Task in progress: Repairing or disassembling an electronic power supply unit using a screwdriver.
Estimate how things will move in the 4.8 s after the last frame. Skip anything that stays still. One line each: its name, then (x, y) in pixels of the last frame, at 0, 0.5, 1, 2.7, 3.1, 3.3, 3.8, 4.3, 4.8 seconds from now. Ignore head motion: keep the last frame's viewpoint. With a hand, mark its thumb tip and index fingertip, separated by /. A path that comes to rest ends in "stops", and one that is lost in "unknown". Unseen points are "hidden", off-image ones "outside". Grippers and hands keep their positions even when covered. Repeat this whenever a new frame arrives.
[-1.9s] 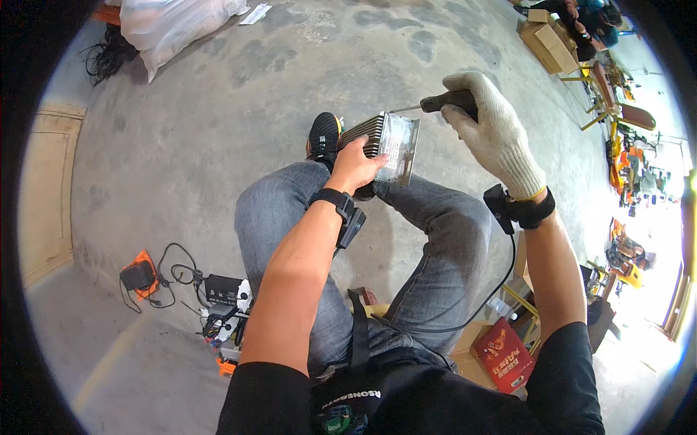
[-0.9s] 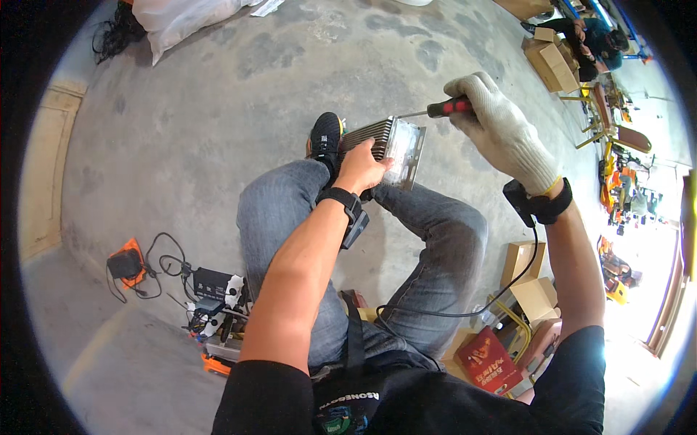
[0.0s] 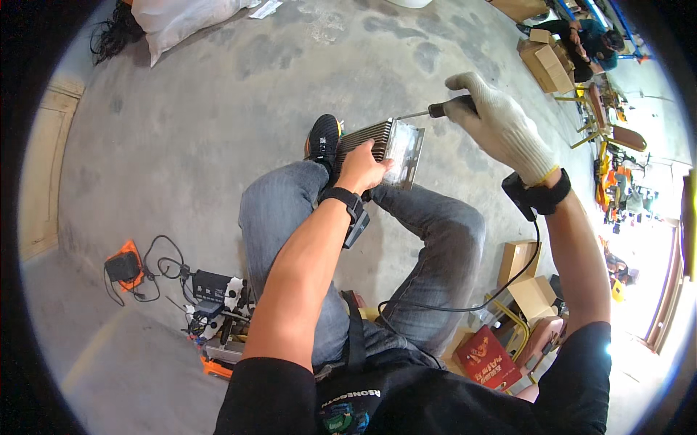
black and red screwdriver: (439, 110) (444, 112) (444, 112) (442, 113) (445, 110) (441, 118) (442, 117) (441, 120) (446, 126)
right hand: (456, 110)/(463, 96) (465, 118)/(462, 103) (460, 116)/(455, 100) (469, 123)/(454, 110) (456, 114)/(461, 117) (470, 131)/(449, 101) (458, 125)/(454, 109) (457, 126)/(461, 125) (456, 125)/(460, 124)

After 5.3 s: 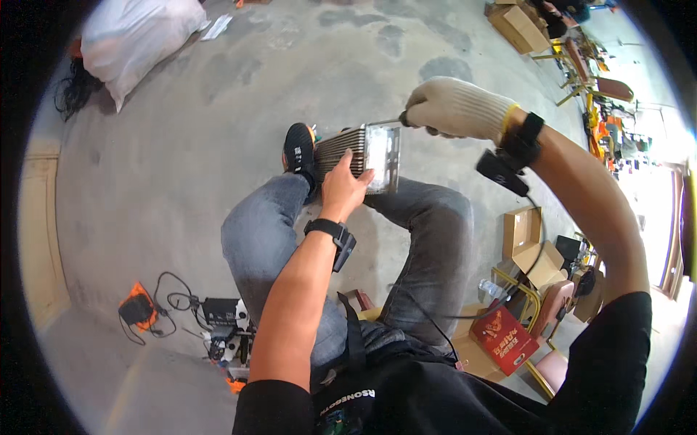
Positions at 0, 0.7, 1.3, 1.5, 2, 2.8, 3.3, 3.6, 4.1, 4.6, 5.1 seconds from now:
black and red screwdriver: (405, 119) (411, 117) (408, 112) (413, 122) (428, 157) (400, 153) (356, 226) (330, 229) (326, 225) (347, 234) (418, 262)
left hand: (373, 171)/(347, 150) (374, 169)/(348, 147) (375, 167)/(347, 148) (375, 169)/(347, 149) (351, 168)/(340, 154) (351, 171)/(339, 163) (297, 146)/(298, 142) (266, 146)/(273, 146) (257, 145)/(271, 139) (298, 156)/(303, 154) (348, 193)/(361, 206)
right hand: (418, 112)/(419, 110) (423, 117)/(430, 127) (421, 111)/(423, 114) (426, 120)/(426, 126) (413, 177)/(417, 185) (392, 176)/(402, 171) (357, 237)/(359, 241) (330, 234)/(336, 237) (326, 234)/(332, 234) (357, 246)/(358, 246) (429, 284)/(421, 260)

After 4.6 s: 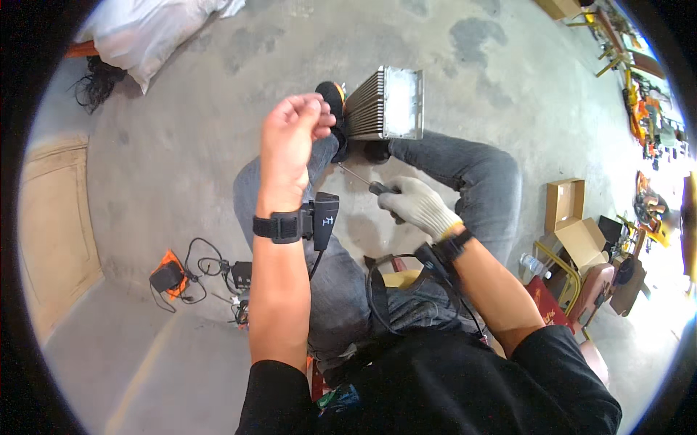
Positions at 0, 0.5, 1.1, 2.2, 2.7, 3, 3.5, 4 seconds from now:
black and red screwdriver: (377, 188) (450, 215) (452, 217) (452, 212) (466, 192) (477, 172) (459, 150) (446, 145)
small dark screw: hidden (389, 157) (391, 158) (392, 155) (402, 158) (407, 146) (396, 138) (387, 138)
left hand: (313, 101)/(320, 100) (371, 139)/(388, 154) (376, 146)/(386, 149) (383, 146)/(392, 150) (392, 148)/(401, 150) (391, 147)/(400, 147) (407, 130)/(362, 132) (408, 123)/(369, 128)
right hand: (387, 201)/(389, 202) (462, 240)/(454, 214) (462, 244)/(456, 216) (469, 235)/(464, 215) (488, 213)/(493, 188) (499, 194)/(506, 170) (484, 167)/(487, 141) (474, 163)/(476, 134)

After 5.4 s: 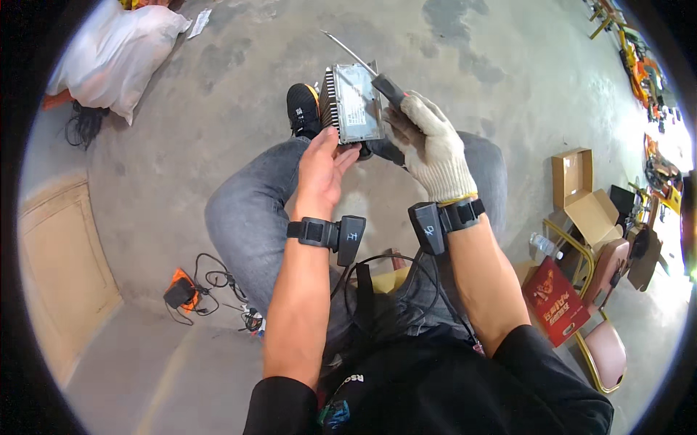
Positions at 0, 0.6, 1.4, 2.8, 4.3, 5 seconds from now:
black and red screwdriver: (382, 84) (373, 90) (378, 87) (462, 154) (456, 133) (463, 135)
finned metal power supply unit: (352, 103) (349, 103) (350, 102) (351, 102) (341, 89) (339, 89)
small dark screw: hidden hidden hidden (380, 130) (379, 118) (390, 117)
left hand: (331, 130)/(342, 128) (328, 132)/(341, 130) (333, 129)/(341, 126) (335, 127)/(348, 137) (321, 117)/(346, 120) (320, 111)/(361, 123)
right hand: (415, 101)/(408, 94) (406, 107)/(398, 98) (409, 106)/(397, 98) (495, 172)/(498, 152) (488, 152)/(492, 124) (492, 157)/(496, 125)

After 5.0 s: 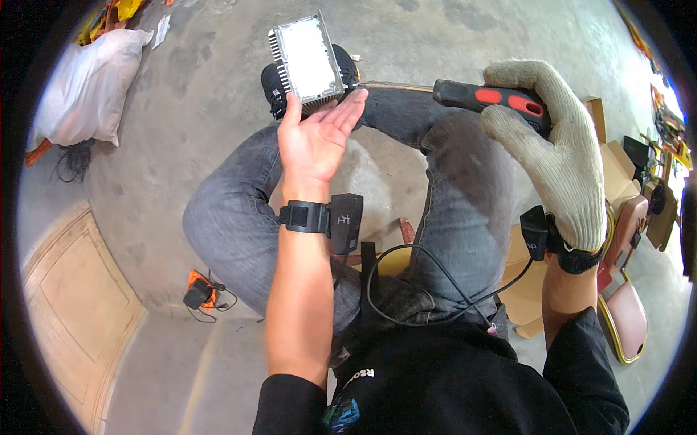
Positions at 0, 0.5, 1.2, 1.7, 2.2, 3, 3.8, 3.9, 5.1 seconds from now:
black and red screwdriver: (453, 94) (442, 86) (440, 72) (436, 66) (378, 52) (331, 42) (427, 63) (424, 64) (452, 22)
finned metal power supply unit: (306, 62) (310, 62) (302, 64) (301, 62) (314, 61) (328, 58) (330, 68) (328, 70) (306, 57)
small dark screw: (355, 86) (346, 80) hidden hidden hidden hidden hidden hidden (329, 37)
left hand: (287, 91)/(340, 94) (309, 91)/(338, 81) (318, 86)/(325, 75) (323, 85)/(332, 75) (345, 80)/(351, 76) (356, 83)/(364, 79) (360, 90)/(373, 95) (359, 91)/(371, 96) (284, 65)/(291, 59)
right hand: (494, 119)/(495, 77) (483, 108)/(488, 69) (459, 89)/(471, 57) (463, 82)/(480, 57) (433, 54)/(421, 52) (380, 62)/(370, 36) (478, 77)/(471, 32) (478, 75)/(470, 32) (504, 20)/(494, 6)

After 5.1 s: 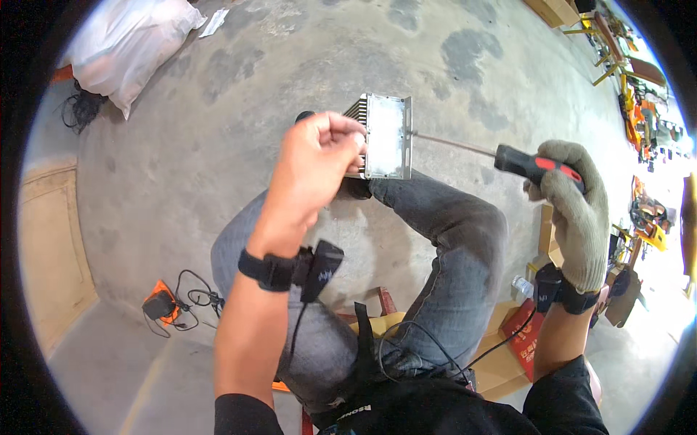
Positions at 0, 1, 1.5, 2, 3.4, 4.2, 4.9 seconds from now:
black and red screwdriver: (510, 160) (438, 86) (418, 72) (421, 72) (400, 61) (409, 61) (406, 60)
small dark screw: (414, 133) (367, 91) (361, 90) (363, 91) (351, 83) (357, 85) (358, 86)
left hand: (362, 136)/(366, 133) (376, 118)/(352, 127) (377, 119)/(355, 126) (373, 118)/(352, 126) (375, 121)/(351, 131) stops
right hand: (546, 175)/(540, 154) (463, 83)/(469, 69) (436, 55)/(448, 46) (440, 57)/(450, 46) (418, 43)/(426, 30) (442, 49)/(436, 36) (425, 48)/(422, 32)

